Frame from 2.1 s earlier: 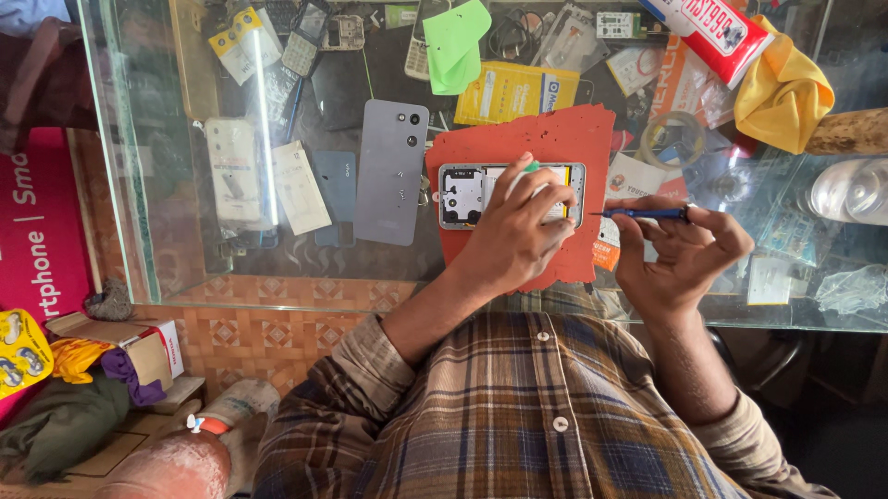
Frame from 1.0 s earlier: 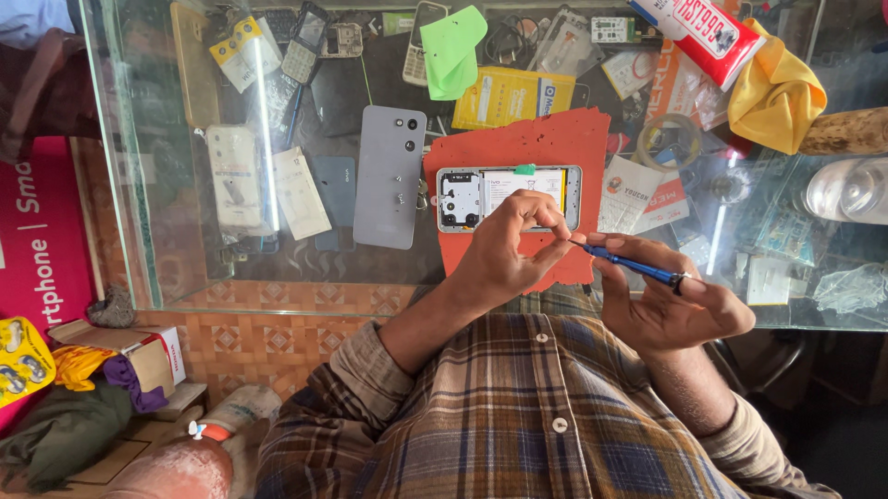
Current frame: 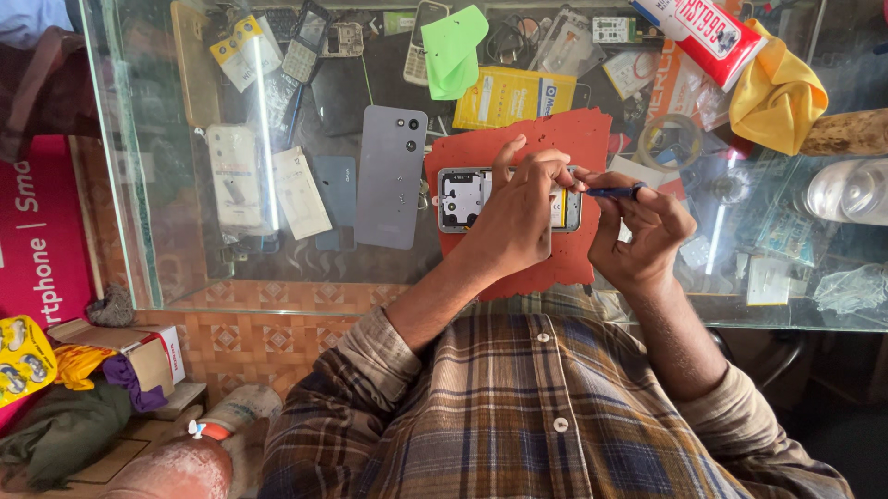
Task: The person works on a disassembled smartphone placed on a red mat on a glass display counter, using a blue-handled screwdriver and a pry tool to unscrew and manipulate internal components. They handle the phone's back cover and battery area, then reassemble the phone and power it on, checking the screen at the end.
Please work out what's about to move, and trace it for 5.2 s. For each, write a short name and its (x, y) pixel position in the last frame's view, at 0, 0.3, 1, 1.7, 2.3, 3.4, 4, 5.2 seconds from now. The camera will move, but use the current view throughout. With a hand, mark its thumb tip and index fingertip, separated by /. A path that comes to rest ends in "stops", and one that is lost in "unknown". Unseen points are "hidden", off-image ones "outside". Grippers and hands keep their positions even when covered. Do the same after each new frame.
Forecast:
blue-handled screwdriver: (610, 191) (610, 191) (610, 182) (601, 189) (603, 188) (664, 197) (662, 202) (614, 280)
left hand: (541, 209)/(566, 167) (559, 206)/(563, 170) (582, 240)/(568, 194) (584, 239)/(569, 191) (585, 238)/(571, 188) (411, 178)/(406, 178) (398, 174)/(392, 173) (555, 263)/(531, 248)
right hand: (605, 196)/(640, 196) (595, 191)/(640, 187) (582, 199)/(646, 178) (583, 189)/(633, 184) (585, 193)/(635, 192) (651, 198)/(712, 211) (647, 203)/(711, 217) (594, 277)/(668, 298)

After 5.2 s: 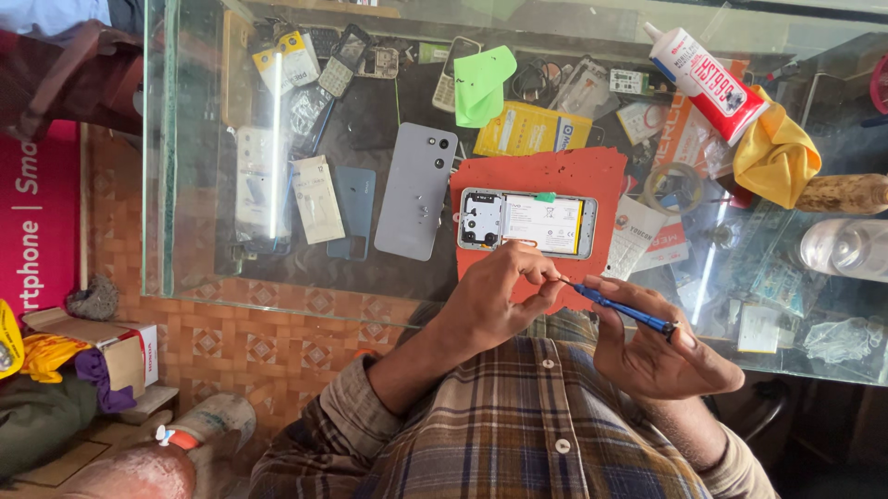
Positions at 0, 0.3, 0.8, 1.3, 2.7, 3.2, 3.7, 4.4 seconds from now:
blue-handled screwdriver: (620, 308) (617, 302) (639, 250) (650, 269) (633, 203) (618, 203) stops
left hand: (562, 288)/(542, 271) (558, 285)/(545, 269) (587, 244)/(560, 229) (583, 252)/(546, 234) (563, 248)/(577, 225) (568, 248)/(580, 226) (568, 248)/(583, 226) (568, 248)/(574, 233)
right hand: (600, 304)/(672, 328) (596, 299)/(668, 322) (631, 254)/(689, 265) (631, 269)/(710, 285) (623, 210)/(669, 206) (617, 207)/(646, 211) (602, 207)/(637, 208) (602, 208)/(640, 211)

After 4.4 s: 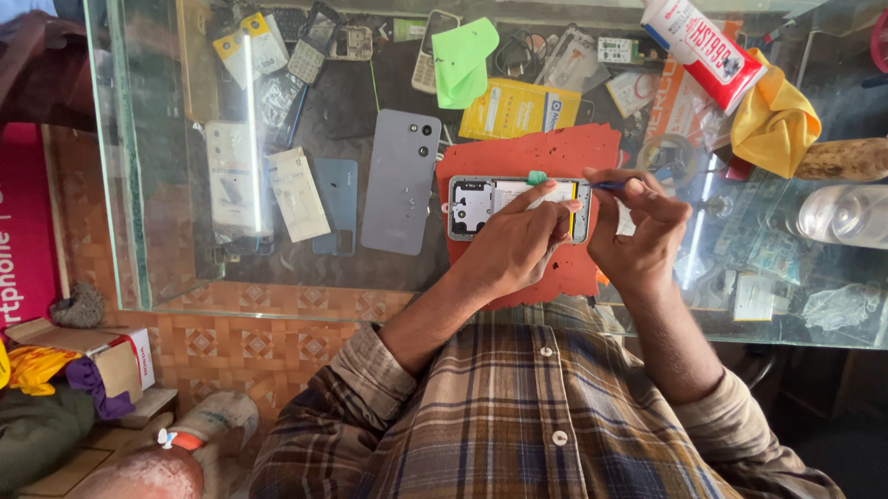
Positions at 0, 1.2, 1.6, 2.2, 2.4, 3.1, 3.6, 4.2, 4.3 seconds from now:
blue-handled screwdriver: (609, 186) (627, 241) (623, 242) (609, 197) (607, 192) (601, 187) (619, 175) stops
left hand: (563, 231)/(568, 215) (568, 232)/(537, 222) (567, 233)/(535, 225) (565, 202)/(564, 176) (545, 208)/(562, 176) (541, 205)/(560, 172) (562, 217)/(566, 187) (556, 207)/(565, 178) (556, 207)/(565, 178)
right hand: (596, 187)/(636, 190) (598, 242)/(685, 249) (593, 242)/(675, 256) (603, 203)/(639, 203) (603, 200)/(634, 197) (603, 195)/(626, 187) (601, 183)/(648, 174) (601, 190)/(655, 178) (601, 190)/(655, 178)

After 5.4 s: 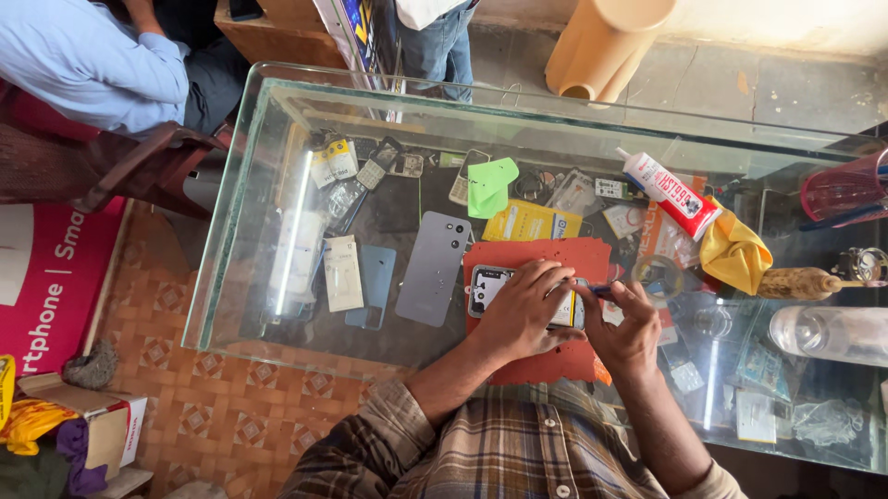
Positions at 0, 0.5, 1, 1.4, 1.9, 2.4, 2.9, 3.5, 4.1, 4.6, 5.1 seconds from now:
blue-handled screwdriver: (599, 290) (595, 286) (603, 284) (599, 293) (596, 290) (600, 293) (699, 307) (687, 321) (605, 384) (588, 381) (614, 294)
left hand: (584, 341)/(571, 281) (579, 338)/(571, 283) (584, 343)/(572, 284) (578, 341)/(572, 285) (581, 342)/(572, 286) (586, 344)/(571, 280) (420, 275)/(420, 267) (437, 268)/(433, 266) (523, 356)/(494, 335) (540, 366)/(511, 352) (557, 299)/(574, 274)
right hand: (583, 286)/(622, 282) (589, 290)/(621, 287) (592, 291)/(629, 289) (587, 290)/(623, 289) (588, 296)/(619, 294) (588, 289)/(629, 295) (670, 308)/(743, 319) (660, 319)/(734, 333) (574, 381)/(646, 384) (568, 375)/(619, 387) (609, 299)/(635, 299)

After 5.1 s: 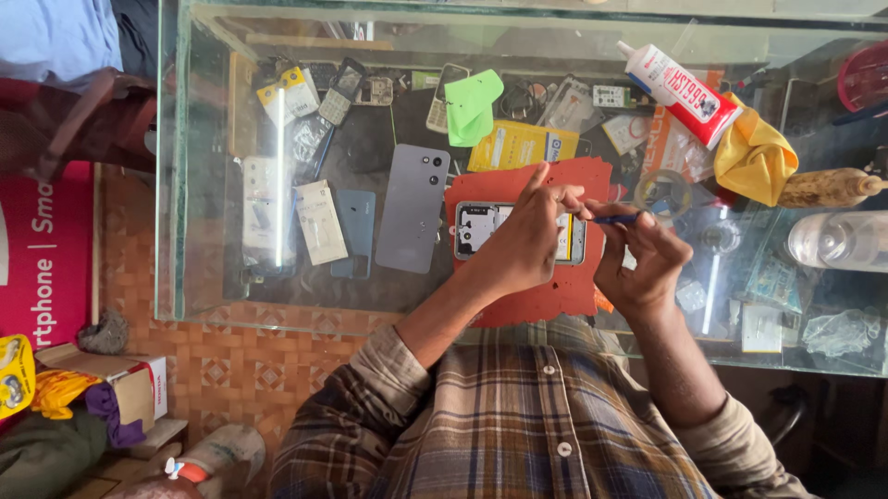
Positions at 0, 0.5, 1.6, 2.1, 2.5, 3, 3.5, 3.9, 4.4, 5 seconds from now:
blue-handled screwdriver: (615, 219) (614, 218) (612, 209) (609, 214) (606, 209) (607, 212) (619, 211) (663, 228) (661, 234) (657, 233)
left hand: (553, 229)/(571, 201) (549, 242)/(572, 204) (576, 272)/(575, 228) (577, 271)/(574, 226) (577, 270)/(576, 224) (578, 271)/(575, 225) (512, 236)/(516, 217) (423, 226)/(420, 221) (428, 222)/(419, 220) (430, 222)/(425, 220)
right hand: (610, 225)/(639, 224) (605, 223)/(642, 219) (584, 222)/(644, 210) (586, 217)/(635, 212) (588, 214)/(630, 200) (588, 212)/(630, 209) (601, 215)/(645, 211) (640, 230)/(702, 235) (638, 239)/(700, 240) (636, 238)/(702, 237)

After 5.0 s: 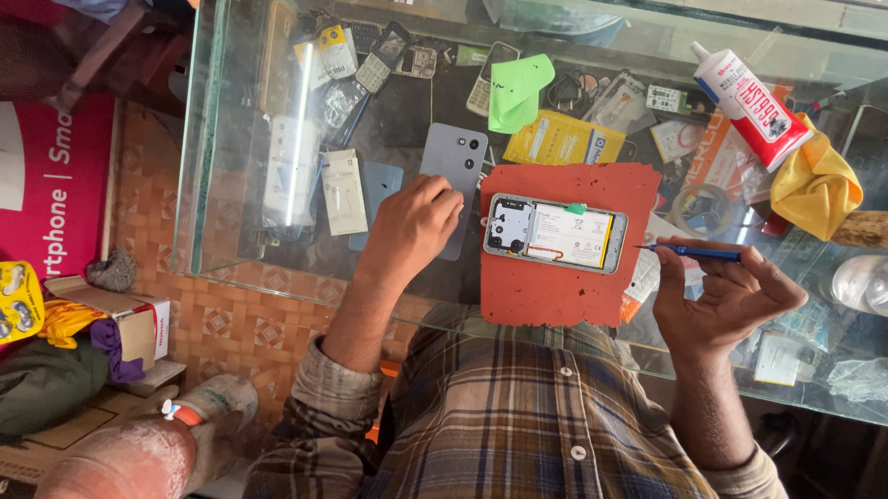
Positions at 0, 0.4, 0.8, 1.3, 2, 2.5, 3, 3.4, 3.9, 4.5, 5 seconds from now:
blue-handled screwdriver: (692, 251) (679, 274) (660, 329) (645, 325) (649, 314) (642, 308) (646, 253) (644, 255) (642, 251) (633, 254) (637, 260)
left hand: (457, 207)/(451, 204) (473, 228)/(467, 221) (579, 296)/(560, 282) (582, 303)/(561, 282) (591, 290)/(569, 265) (594, 287)/(573, 262) (576, 250)/(600, 233) (578, 247)/(594, 234) (591, 278)/(589, 242) (589, 276)/(588, 249) (590, 277)/(586, 249)
right hand: (668, 252)/(741, 262) (658, 269)/(743, 287) (626, 316)/(706, 355) (617, 315)/(686, 350) (628, 306)/(681, 342) (627, 301)/(673, 333) (638, 257)/(672, 265) (634, 259)/(669, 267) (605, 247)/(673, 249) (611, 254)/(661, 260) (612, 252)/(673, 261)

